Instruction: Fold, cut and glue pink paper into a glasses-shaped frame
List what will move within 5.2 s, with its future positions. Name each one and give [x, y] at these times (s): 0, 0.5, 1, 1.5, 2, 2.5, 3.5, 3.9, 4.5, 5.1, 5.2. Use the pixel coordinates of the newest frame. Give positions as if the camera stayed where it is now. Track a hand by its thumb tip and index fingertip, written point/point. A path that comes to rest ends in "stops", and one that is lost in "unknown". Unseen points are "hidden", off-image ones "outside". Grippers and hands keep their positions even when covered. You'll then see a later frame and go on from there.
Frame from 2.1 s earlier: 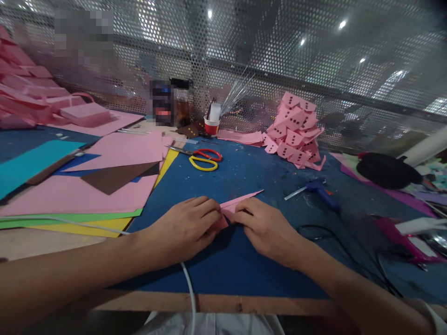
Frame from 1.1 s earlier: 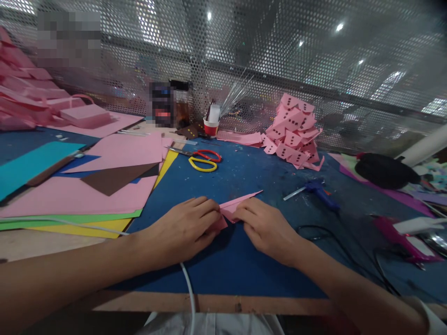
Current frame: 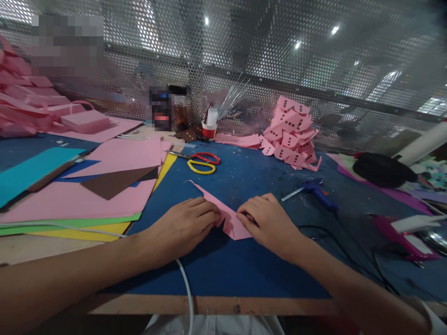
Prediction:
folded pink paper piece: [229, 217] [229, 218] [232, 223] [231, 224] stops
right hand: [240, 215]/[241, 218] [238, 216]/[234, 214] [240, 216]/[230, 215] [235, 219]/[230, 218] [228, 221]/[229, 217] [228, 221]/[230, 217] [227, 220]/[228, 217] [229, 219]/[228, 217] stops

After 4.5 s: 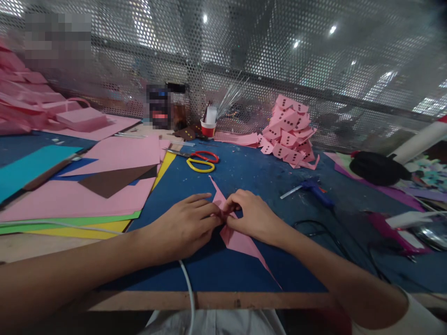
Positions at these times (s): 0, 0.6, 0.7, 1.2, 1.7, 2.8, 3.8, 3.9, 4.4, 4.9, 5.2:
folded pink paper piece: [230, 224] [230, 224] [230, 224] [230, 224] [230, 225] [231, 226] [230, 224] [230, 224] [232, 222] [236, 221] [236, 209]
left hand: [215, 225]/[221, 227] [211, 226]/[220, 229] [211, 225]/[220, 228] [211, 224]/[220, 228] [212, 223]/[220, 227] [209, 224]/[223, 225] [205, 221]/[218, 228] [204, 218]/[217, 226] [204, 218]/[220, 225] [203, 220]/[222, 226] [213, 205]/[222, 193]
right hand: [231, 218]/[226, 212] [231, 217]/[227, 213] [232, 218]/[227, 213] [232, 215]/[226, 213] [233, 216]/[226, 213] [233, 218]/[226, 213] [234, 217]/[226, 213] [233, 213]/[227, 209] [233, 208]/[230, 202] [234, 207]/[231, 197] [238, 195]/[236, 184]

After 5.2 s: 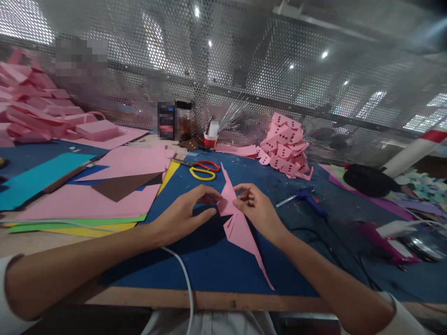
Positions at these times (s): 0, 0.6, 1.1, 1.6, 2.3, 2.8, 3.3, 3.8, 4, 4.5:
left hand: [213, 210]/[222, 199] [219, 227]/[231, 222] [227, 233]/[229, 235] [229, 235]/[230, 237] [231, 235]/[228, 236] [230, 240]/[229, 241] [228, 236]/[231, 237] [228, 236]/[231, 237] [228, 235]/[233, 234] [228, 237]/[231, 239]
right hand: [237, 201]/[235, 191] [242, 193]/[237, 189] [239, 200]/[234, 192] [250, 221]/[241, 210] [244, 240]/[238, 235] [240, 244]/[238, 241] [240, 231]/[242, 236] [240, 231]/[243, 235] [241, 231]/[243, 234] [241, 232]/[244, 231]

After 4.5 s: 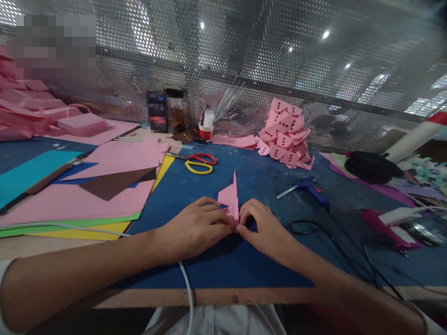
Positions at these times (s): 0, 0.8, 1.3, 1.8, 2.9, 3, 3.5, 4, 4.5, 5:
left hand: [227, 232]/[231, 234] [224, 233]/[234, 235] [222, 233]/[236, 236] [220, 235]/[236, 237] [220, 240]/[242, 239] [219, 241]/[242, 239] [220, 244]/[241, 239] [219, 244]/[242, 238] [216, 240]/[239, 237] [214, 236]/[237, 238]
right hand: [240, 226]/[244, 225] [242, 222]/[243, 222] [243, 221]/[243, 221] [240, 216]/[241, 216] [239, 214]/[241, 211] [239, 213]/[241, 210] [239, 205]/[241, 202] [238, 189]/[240, 191] stops

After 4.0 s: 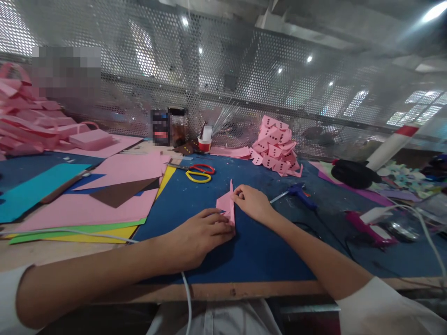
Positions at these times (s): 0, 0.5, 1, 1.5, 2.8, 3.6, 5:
folded pink paper piece: [228, 207] [229, 209] [228, 211] [228, 212] [227, 210] [227, 210] [218, 188]
left hand: [218, 245]/[239, 238] [215, 241]/[237, 238] [214, 237]/[234, 238] [214, 237]/[228, 237] [210, 236]/[224, 239] [212, 233]/[222, 240] [206, 203]/[208, 182]

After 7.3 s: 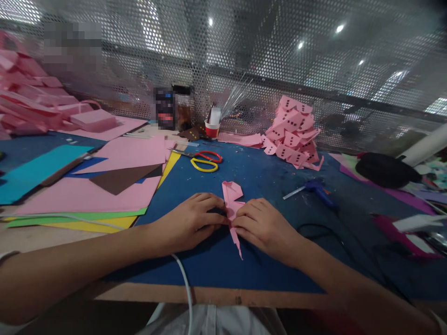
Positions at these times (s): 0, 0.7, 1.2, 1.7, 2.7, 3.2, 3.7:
right hand: [236, 230]/[235, 228] [232, 222]/[236, 222] [233, 219]/[237, 220] [236, 217]/[237, 221] [237, 219]/[236, 215] stops

